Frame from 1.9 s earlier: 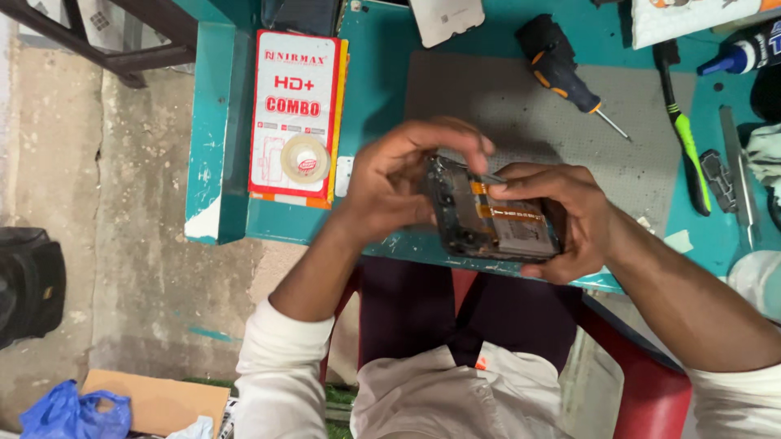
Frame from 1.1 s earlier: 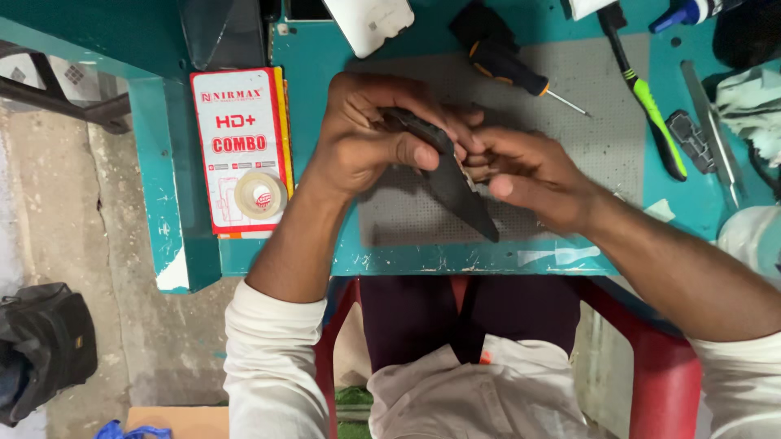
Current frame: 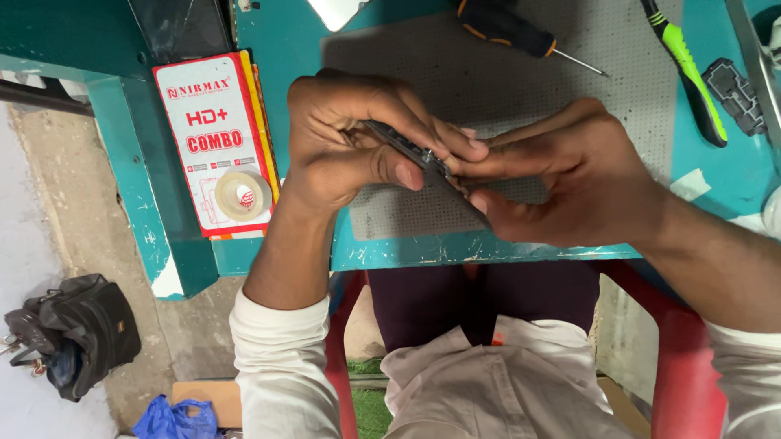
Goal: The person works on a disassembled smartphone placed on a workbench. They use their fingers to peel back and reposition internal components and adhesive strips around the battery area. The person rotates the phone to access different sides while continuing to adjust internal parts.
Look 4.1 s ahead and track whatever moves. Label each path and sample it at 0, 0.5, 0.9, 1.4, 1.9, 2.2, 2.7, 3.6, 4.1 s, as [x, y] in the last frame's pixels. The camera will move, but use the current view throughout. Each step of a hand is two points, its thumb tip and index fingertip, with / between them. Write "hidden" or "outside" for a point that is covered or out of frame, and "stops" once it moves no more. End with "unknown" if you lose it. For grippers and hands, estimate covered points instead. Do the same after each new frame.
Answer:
disassembled black smartphone: [433, 168] [435, 168] [438, 170] [442, 168] [444, 168] [450, 171] [450, 170] [449, 173] [457, 169]
left hand: [424, 175]/[429, 145] [432, 173]/[434, 147] [434, 174]/[433, 144] [437, 169]/[436, 140] [440, 169]/[439, 139] [448, 170]/[445, 143] [451, 169]/[447, 143] [446, 170]/[445, 146] [449, 163]/[455, 136]
right hand: [483, 202]/[460, 161] [487, 205]/[463, 171] [490, 193]/[467, 172] [493, 192]/[469, 170] [491, 193]/[471, 167] [501, 195]/[481, 165] [497, 194]/[480, 170] [506, 195]/[480, 174] [511, 181]/[496, 161]

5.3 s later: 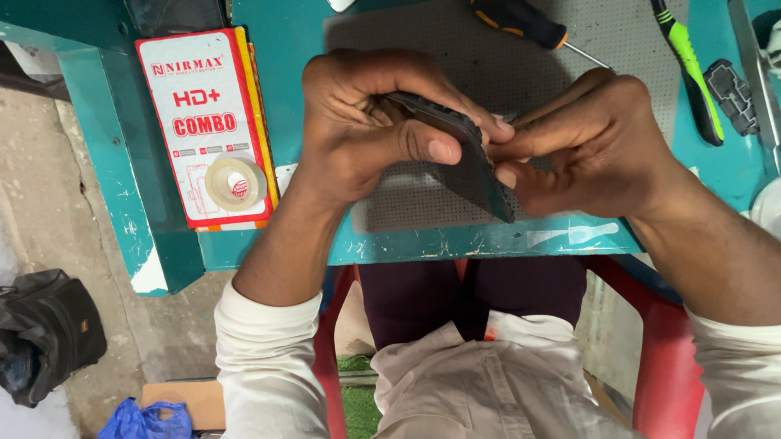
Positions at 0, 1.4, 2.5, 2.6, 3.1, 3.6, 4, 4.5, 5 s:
disassembled black smartphone: [459, 157] [458, 158] [456, 157] [455, 157] [457, 157] [457, 150] [446, 126] [452, 110] [434, 142]
left hand: [459, 146]/[466, 121] [458, 148]/[464, 123] [455, 148]/[461, 124] [456, 147]/[463, 122] [456, 147]/[463, 122] [461, 132]/[462, 110] [454, 90]/[448, 58] [433, 106]/[456, 53] [349, 144]/[404, 110]
right hand: [510, 171]/[497, 146] [508, 169]/[497, 149] [507, 168]/[495, 148] [505, 170]/[495, 148] [505, 168]/[495, 146] [503, 153]/[493, 134] [479, 145]/[483, 119] [486, 124]/[484, 94] [457, 197]/[459, 146]

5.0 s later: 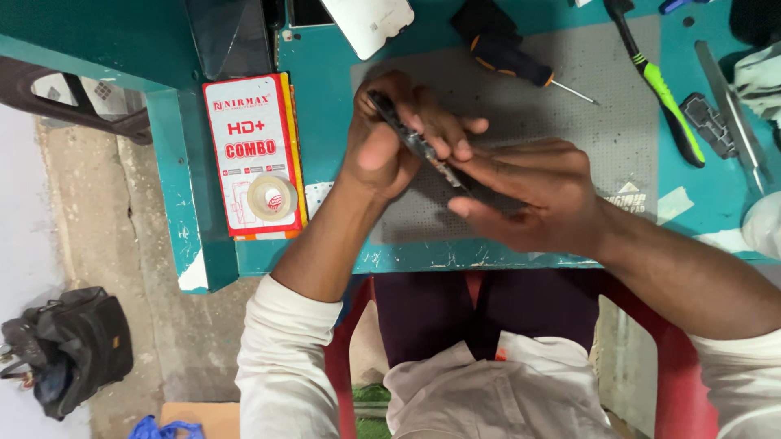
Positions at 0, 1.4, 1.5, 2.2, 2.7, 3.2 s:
disassembled black smartphone: [437, 156] [413, 183] [414, 182] [418, 184] [423, 180] [419, 163]
left hand: [370, 154]/[414, 131] [316, 209]/[399, 179] [326, 207]/[396, 179] [338, 200]/[386, 171] [376, 183]/[408, 155] [389, 187]/[411, 153]
right hand: [457, 205]/[457, 161] [422, 239]/[434, 178] [427, 236]/[435, 178] [436, 234]/[434, 186] [445, 219]/[442, 185] [468, 206]/[459, 170]

